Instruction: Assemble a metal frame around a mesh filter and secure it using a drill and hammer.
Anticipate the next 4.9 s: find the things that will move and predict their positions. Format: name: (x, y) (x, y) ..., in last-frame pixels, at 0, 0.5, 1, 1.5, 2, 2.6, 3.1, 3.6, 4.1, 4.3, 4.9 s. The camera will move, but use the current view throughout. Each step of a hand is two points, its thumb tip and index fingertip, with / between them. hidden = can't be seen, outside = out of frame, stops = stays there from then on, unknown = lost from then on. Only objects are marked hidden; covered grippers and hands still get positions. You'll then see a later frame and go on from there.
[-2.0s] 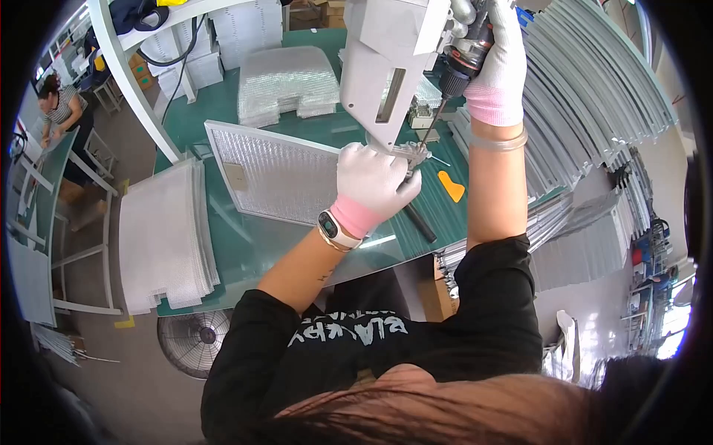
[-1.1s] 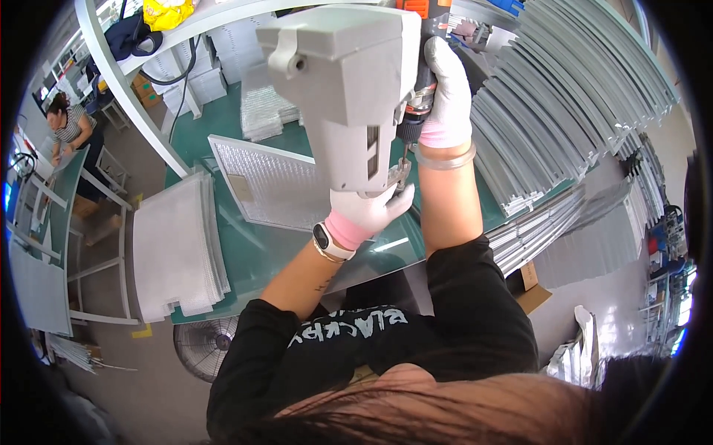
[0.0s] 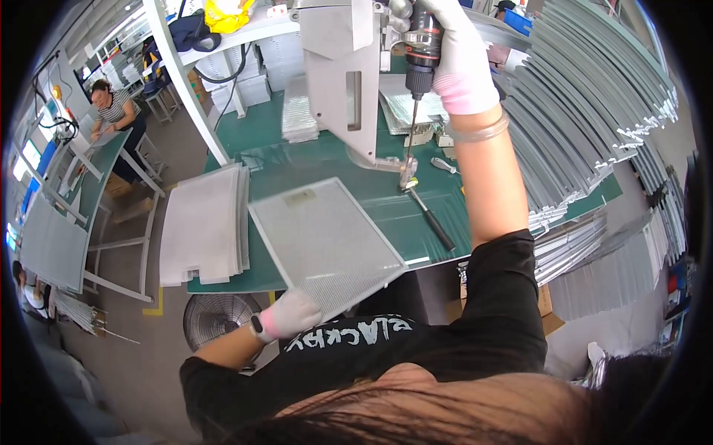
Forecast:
framed metal mesh filter: (325, 247) (344, 271) (373, 290) (374, 297) (378, 294) (386, 300) (378, 292) (332, 234) (332, 230) (334, 232) (321, 168)
orange power drill with gray attachment: (426, 28) (439, 31) (407, 137) (403, 143) (402, 149) (386, 176) (390, 150) (475, 11) (435, 33) stops
left hand: (314, 324)/(311, 317) (327, 237)/(319, 225) (366, 280)/(354, 271) (362, 293)/(354, 278) (368, 286)/(362, 274) (380, 297)/(381, 277) (372, 281)/(370, 264) (326, 171)/(312, 174) (326, 165)/(311, 168) (322, 164)/(307, 165) (399, 209)/(393, 180)
right hand: outside outside (426, 118)/(408, 85) (416, 121)/(403, 90) (419, 130)/(404, 96) (392, 202)/(382, 164) (403, 147)/(383, 122) (460, 20)/outside (398, 205)/(387, 189) (368, 288)/(343, 269) (384, 239)/(382, 209)

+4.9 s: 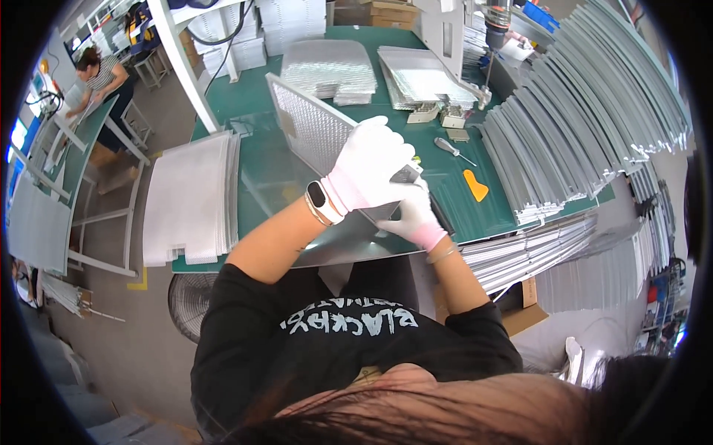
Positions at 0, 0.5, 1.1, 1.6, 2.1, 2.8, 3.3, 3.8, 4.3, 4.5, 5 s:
framed metal mesh filter: (323, 139) (332, 144) (331, 142) (321, 208) (580, 169) (640, 51) hidden hidden hidden hidden hidden
black-handled hammer: (437, 208) (474, 222) (466, 198) (442, 198) stops
fine notched mesh sheet: hidden hidden hidden (182, 200) (182, 200) (189, 201) (337, 197) (338, 184) (336, 181) stops
shiny notched mesh sheet: hidden hidden hidden hidden hidden hidden (327, 64) (327, 64) (328, 66) (322, 64) (324, 134)
left hand: (407, 191)/(405, 160) (417, 180)/(414, 142) (415, 180)/(411, 135) (258, 270)/(279, 242) (216, 212)/(194, 186) (162, 207)/(162, 194) (392, 261)/(391, 243) (322, 215)/(305, 188) (323, 213)/(306, 187) (321, 214)/(305, 189) (246, 197)/(273, 174)
right hand: (384, 219)/(384, 187) (494, 255)/(485, 226) (479, 241)/(477, 202) (435, 228)/(456, 193) (634, 265)/(647, 248) unknown

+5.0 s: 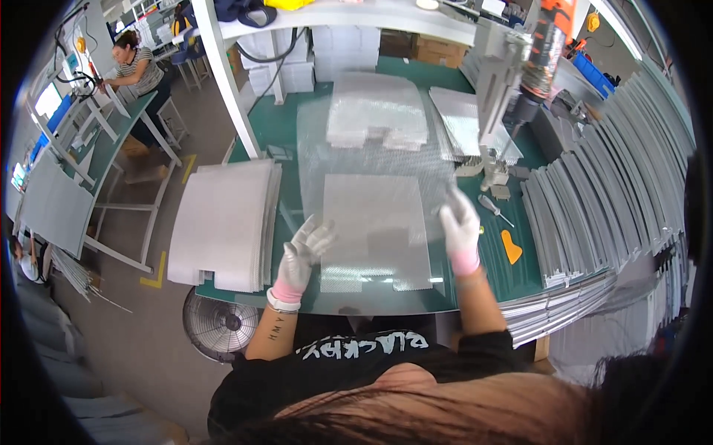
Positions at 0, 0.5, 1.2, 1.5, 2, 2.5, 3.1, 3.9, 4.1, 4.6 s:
shiny notched mesh sheet: (377, 189) (377, 226) (377, 231) (376, 230) (382, 230) (382, 230) (382, 230) hidden hidden hidden
shiny notched mesh sheet: hidden (474, 127) (474, 127) (474, 127) (485, 122) (493, 130) (386, 220) (378, 231) stops
left hand: (287, 242)/(315, 216) (340, 262)/(319, 239) (341, 261)/(318, 239) (339, 264)/(329, 237) (342, 267)/(331, 237) (353, 273)/(345, 243) (329, 254)/(319, 228) (347, 254)/(329, 226) (346, 253)/(327, 226) (343, 259)/(339, 229)
right hand: (443, 208)/(449, 186) (420, 265)/(427, 248) (416, 267)/(424, 250) (427, 253)/(434, 240) (483, 134)/(505, 127) (515, 141)/(530, 140) (432, 264)/(454, 226) (415, 255)/(427, 231) (414, 255)/(427, 233) (475, 188)/(488, 182)

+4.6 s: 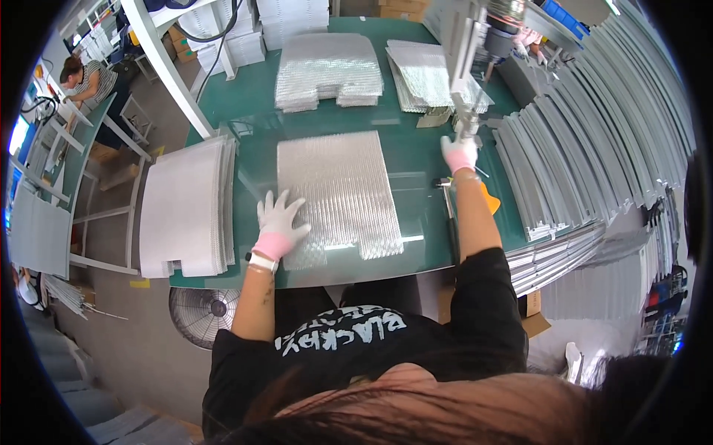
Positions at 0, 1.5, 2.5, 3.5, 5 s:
shiny notched mesh sheet: (336, 198) (339, 232) (339, 232) (339, 232) (342, 247)
small gray-green latch plate: hidden (353, 300) (353, 302) (351, 298) (377, 302)
left hand: (306, 229)/(297, 199) (340, 297)/(349, 299) (342, 297)/(350, 298) (332, 297)/(348, 291) (371, 283)/(371, 253)
right hand: (440, 139)/(454, 131) (363, 296)/(357, 297) (375, 283)/(368, 290) (367, 290)/(359, 286) (386, 282)/(378, 282)

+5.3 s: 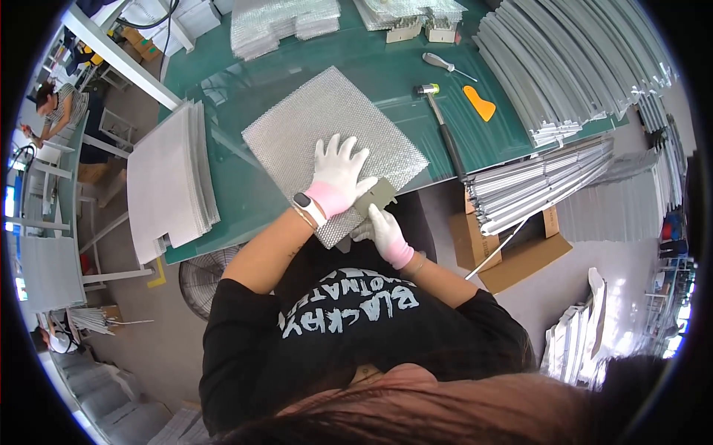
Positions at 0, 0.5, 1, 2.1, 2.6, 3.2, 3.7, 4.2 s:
shiny notched mesh sheet: (334, 154) (343, 163) (344, 181) (348, 159) (338, 128) stops
small gray-green latch plate: (377, 197) (386, 219) (404, 241) (378, 216) (345, 178) stops
bendable aluminum frame strip: (498, 249) (498, 249) (498, 249) (498, 249) (498, 249) (491, 245) (490, 247) (514, 234)
left hand: (372, 181)/(364, 150) (386, 194)/(389, 163) (406, 220)/(405, 187) (381, 194)/(390, 169) (396, 219)/(394, 215) (416, 278)/(422, 268) (452, 286)/(471, 252) (434, 268)/(448, 254)
right hand: (371, 204)/(358, 210) (392, 203)/(379, 205) (399, 238)/(410, 216) (383, 219)/(379, 216) (485, 265)/(488, 270) (471, 264)/(468, 264) (458, 269)/(439, 246) (519, 215)/(512, 212)

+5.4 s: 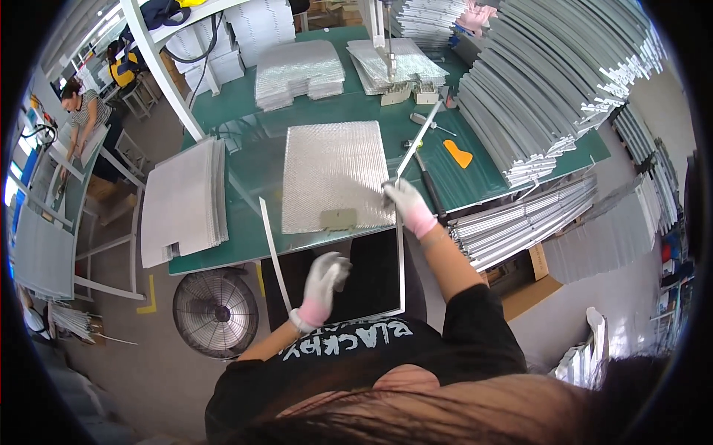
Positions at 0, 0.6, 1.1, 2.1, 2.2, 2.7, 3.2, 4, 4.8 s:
shiny notched mesh sheet: (336, 176) (323, 148) (302, 152) (307, 159) (313, 158) (319, 144) (243, 55) (296, 111) (300, 138)
small gray-green latch plate: (339, 219) (309, 195) (302, 191) (315, 195) (323, 194) (333, 203) (275, 171) (308, 182) (305, 194)
bendable aluminum frame strip: (400, 261) (391, 249) (378, 249) (394, 241) (399, 243) (406, 248) (381, 200) (377, 144) (365, 153)
left hand: (334, 267)/(332, 252) (350, 185)/(364, 182) (349, 175)/(360, 175) (257, 207)/(261, 192) (267, 212)/(263, 193) (259, 220)/(254, 202) (187, 206)/(184, 186) (258, 195)/(253, 182) (227, 181)/(220, 164)
right hand: (387, 185)/(383, 189) (388, 214)/(389, 192) (369, 222)/(369, 200) (368, 187)/(365, 187) (375, 187)/(371, 186) (400, 192)/(388, 181) (367, 134)/(380, 147) (365, 164)/(361, 147) (382, 134)/(379, 113)

